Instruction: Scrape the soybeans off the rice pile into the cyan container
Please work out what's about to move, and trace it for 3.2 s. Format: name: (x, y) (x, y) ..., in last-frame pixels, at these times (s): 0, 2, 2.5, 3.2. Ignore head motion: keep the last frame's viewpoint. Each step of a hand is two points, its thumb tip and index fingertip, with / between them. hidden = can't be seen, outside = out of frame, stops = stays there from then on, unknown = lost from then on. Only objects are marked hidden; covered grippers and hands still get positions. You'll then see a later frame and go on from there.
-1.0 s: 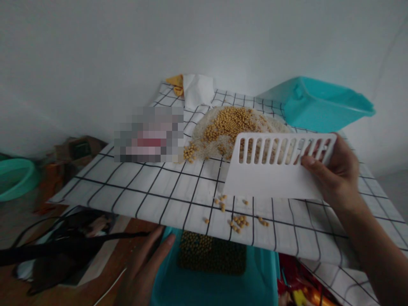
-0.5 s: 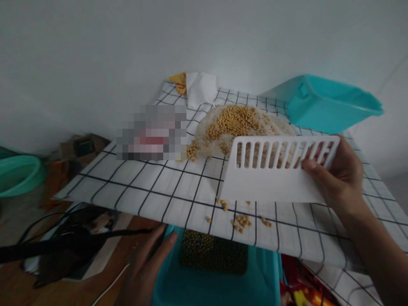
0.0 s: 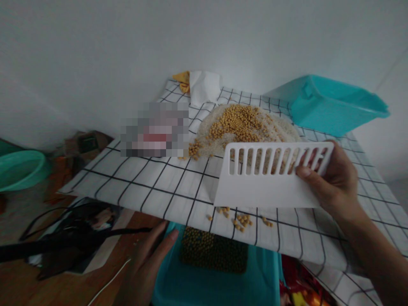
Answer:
white slotted plastic scraper: (273, 174) (279, 186) (328, 140) (335, 215)
small cluster of yellow soybeans: (224, 211) (225, 235) hidden hidden
left hand: (160, 251)/(175, 236) (169, 237)/(170, 227) (172, 229)/(170, 217) (176, 228)/(176, 217)
right hand: (294, 170)/(307, 160) (301, 177)/(317, 171) (360, 145)/(381, 144) (373, 226)/(391, 233)

